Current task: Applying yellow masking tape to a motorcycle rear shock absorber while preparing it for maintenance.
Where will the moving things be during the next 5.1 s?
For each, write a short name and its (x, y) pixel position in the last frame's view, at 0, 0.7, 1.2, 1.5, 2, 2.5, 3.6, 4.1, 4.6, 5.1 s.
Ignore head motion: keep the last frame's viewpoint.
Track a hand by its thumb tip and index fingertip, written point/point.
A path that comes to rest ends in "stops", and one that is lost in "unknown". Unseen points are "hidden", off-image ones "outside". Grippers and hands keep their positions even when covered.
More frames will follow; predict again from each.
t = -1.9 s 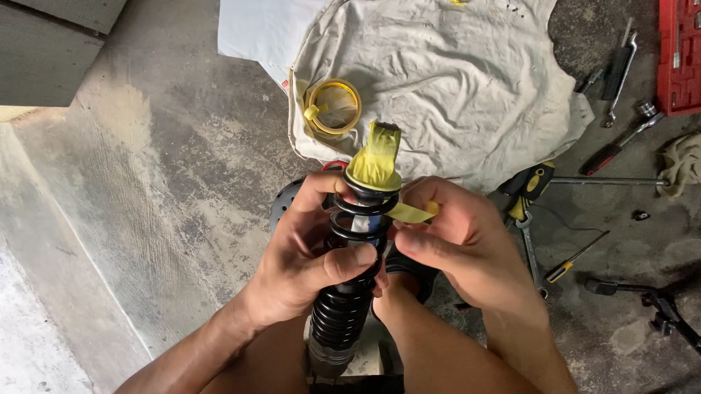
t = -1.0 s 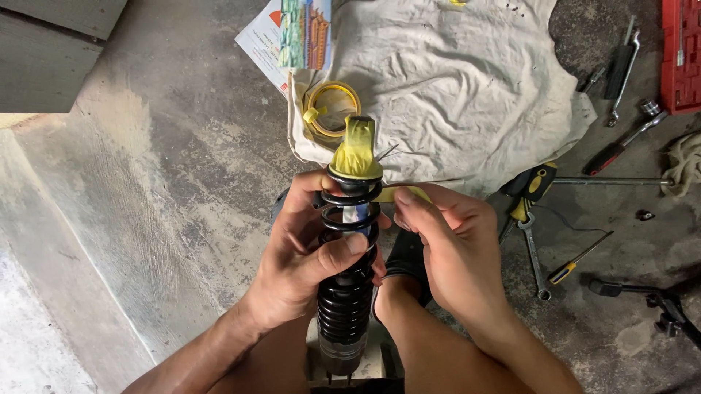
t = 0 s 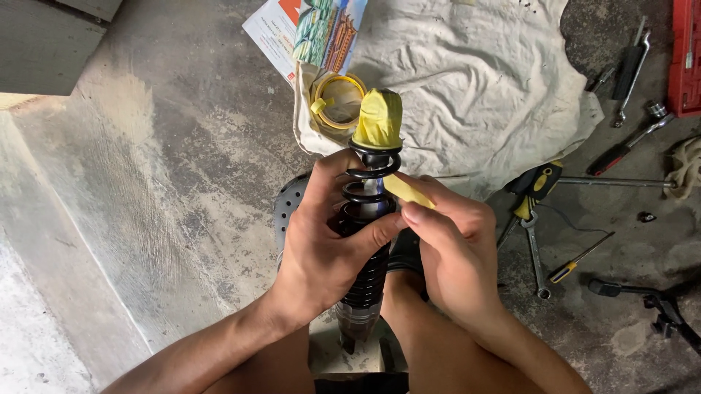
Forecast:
black coil-spring shock absorber: (367, 224) (350, 223) (359, 246) (380, 238) (400, 228) (402, 240) (408, 247) (407, 240) (410, 229) (402, 238)
strip of yellow masking tape: (405, 190) (369, 202) (367, 222) (389, 251) (394, 254) (408, 249) (409, 239) (402, 235) (395, 231) (381, 204)
left hand: (402, 221)/(372, 161) (377, 218)/(357, 164) (388, 259)/(372, 195) (399, 275)/(387, 211) (395, 274)/(401, 216) (428, 291)/(379, 190) (397, 264)/(386, 229) (408, 282)/(367, 247) (400, 257)/(378, 246) (350, 193)/(334, 167)
right hand: (415, 209)/(387, 179) (379, 259)/(370, 195) (396, 217)/(381, 185) (406, 236)/(403, 210) (407, 235)/(401, 214) (428, 235)/(418, 205) (429, 230)/(420, 195) (430, 232)/(426, 196) (433, 221)/(439, 187) (429, 219)/(426, 187)

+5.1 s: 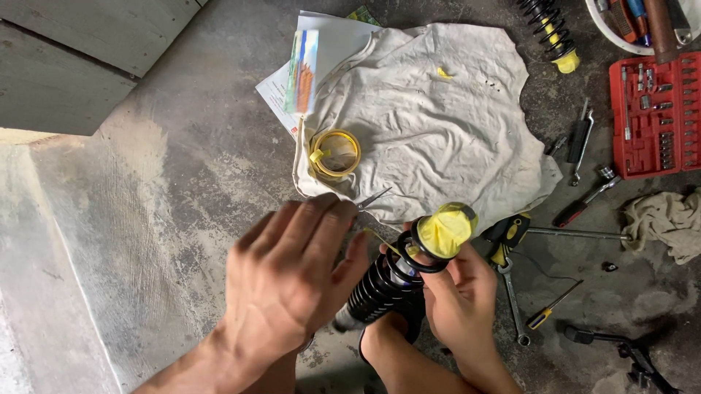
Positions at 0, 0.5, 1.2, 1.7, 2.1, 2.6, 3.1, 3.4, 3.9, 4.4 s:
black coil-spring shock absorber: (396, 274) (383, 282) (415, 300) (410, 316) (410, 305) (413, 293) (410, 288) (411, 288) (411, 309) (399, 326)
strip of yellow masking tape: (383, 241) (374, 245) (423, 307) (388, 300) (411, 293) (431, 299) (436, 292) (430, 291) (424, 299) (412, 336)
left hand: (358, 231)/(347, 210) (379, 256)/(378, 239) (408, 348)/(388, 280) (409, 366)/(398, 295) (410, 354)/(377, 294) (404, 344)/(413, 313) (399, 338)/(417, 301) (397, 337)/(416, 304) (394, 334)/(392, 304) (386, 352)/(431, 328)
right hand: (420, 257)/(417, 229) (413, 239)/(400, 225) (453, 281)/(431, 253) (436, 313)/(433, 254) (442, 288)/(432, 254) (449, 302)/(432, 246) (444, 292)/(425, 250) (447, 270)/(422, 250) (447, 279)/(425, 255) (413, 298)/(390, 287)

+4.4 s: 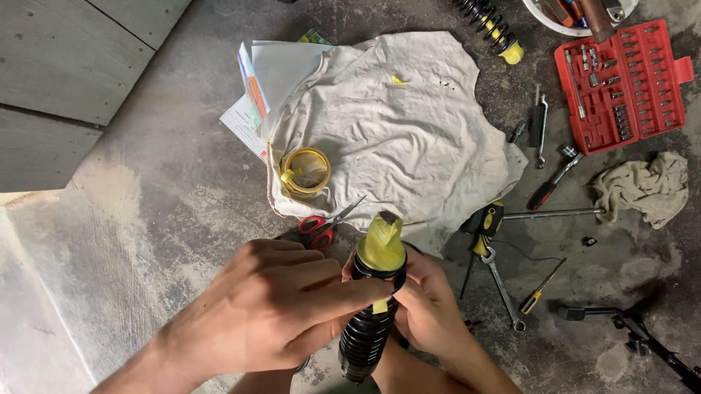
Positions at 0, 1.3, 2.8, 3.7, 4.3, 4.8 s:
black coil-spring shock absorber: (372, 301) (399, 271) (404, 299) (398, 319) (400, 321) (388, 315)
strip of yellow masking tape: (379, 304) (385, 278) (412, 286) (412, 285) (413, 284) (391, 278)
red-handled scissors: (329, 224) hidden (306, 209) (323, 201) stops
right hand: (381, 272)/(360, 266) (412, 269)/(414, 243) (433, 277)/(399, 250) (417, 277)/(386, 257) (414, 285)/(376, 265) (406, 281)/(377, 262)

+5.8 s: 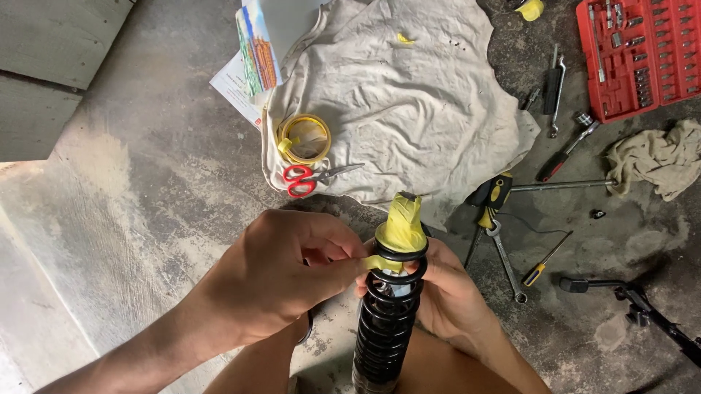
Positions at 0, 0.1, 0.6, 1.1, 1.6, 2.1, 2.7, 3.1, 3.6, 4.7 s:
black coil-spring shock absorber: (390, 301) (391, 301) (394, 301) (398, 304) (398, 304) (399, 302) (388, 307) (381, 302) (408, 291) (352, 247)
strip of yellow masking tape: (379, 264) (377, 264) (392, 259) (397, 257) (400, 256) (406, 254) (385, 261) (392, 264) (422, 252) (398, 189)
left hand: (362, 269)/(359, 274) (358, 267)/(361, 270) (369, 252)/(360, 250) (375, 243)/(368, 251) (376, 243)/(371, 239) (376, 287)/(390, 256) (358, 307)/(394, 263) (354, 296)/(389, 253) (311, 200)/(307, 190) (292, 297)/(358, 331)
right hand: (410, 263)/(373, 247) (411, 264)/(373, 246) (417, 259)/(382, 243) (419, 252)/(384, 247) (420, 251)/(383, 238) (424, 252)/(389, 229) (406, 268)/(380, 248) (401, 265)/(376, 243) (436, 260)/(417, 232) (373, 256)/(357, 194)

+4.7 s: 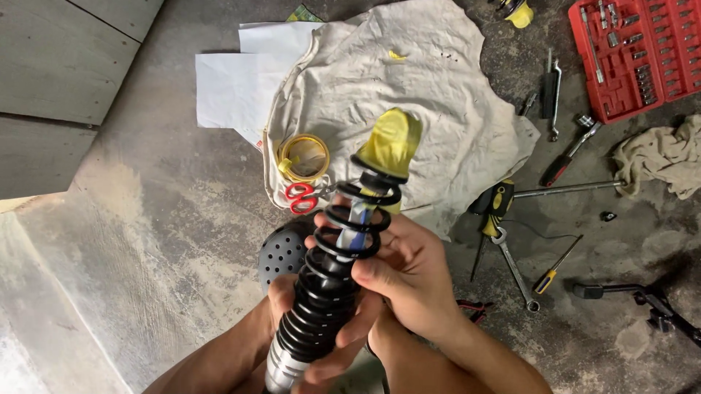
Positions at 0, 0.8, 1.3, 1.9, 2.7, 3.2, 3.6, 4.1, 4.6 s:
black coil-spring shock absorber: (337, 257) (344, 255) (341, 251) (348, 252) (350, 244) (356, 239) (359, 240) (378, 266) (372, 271)
strip of yellow masking tape: (378, 199) (381, 208) (376, 206) (365, 217) (358, 209) (371, 216) (369, 215) (373, 232) hidden
left hand: (281, 308)/(347, 339) (349, 323)/(370, 296) (315, 236)/(373, 246) (339, 238)/(369, 253) (346, 247)/(365, 255) (371, 255)/(358, 236) (372, 262)/(346, 231) (321, 274)/(333, 239) (310, 286)/(349, 241)
right hand: (355, 265)/(340, 206) (370, 256)/(392, 202) (369, 249)/(380, 199) (367, 250)/(376, 207) (404, 245)/(410, 211) (370, 223)/(366, 200) (362, 255)/(371, 188) (401, 261)/(376, 209) (390, 277)/(369, 219)

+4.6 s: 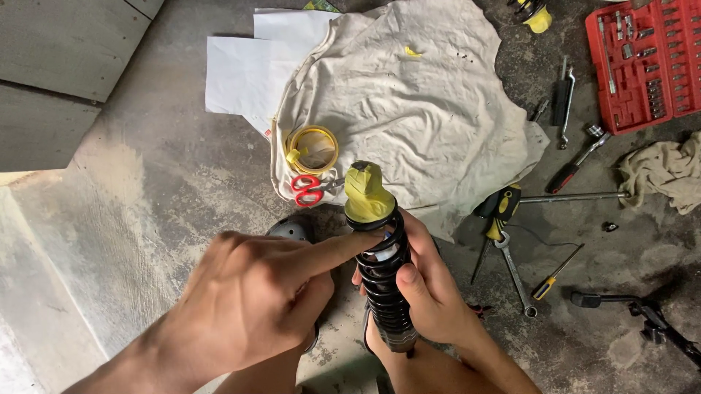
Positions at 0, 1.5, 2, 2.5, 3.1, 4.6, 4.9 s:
black coil-spring shock absorber: (383, 263) (361, 260) (365, 259) (368, 259) (369, 255) (346, 247) (350, 235)
strip of yellow masking tape: hidden (351, 219) (348, 212) (352, 215) (360, 206) hidden hidden
left hand: (322, 273)/(365, 230) (317, 234)/(327, 219) (315, 240)/(327, 213) (310, 258)/(341, 214) (321, 244)/(341, 221) (303, 279)/(300, 226) (301, 261)/(320, 219)
right hand: (403, 269)/(381, 211) (376, 248)/(364, 215) (384, 243)/(369, 218) (376, 248)/(374, 207) (382, 239)/(371, 205) (407, 250)/(417, 208) (411, 277)/(393, 228)

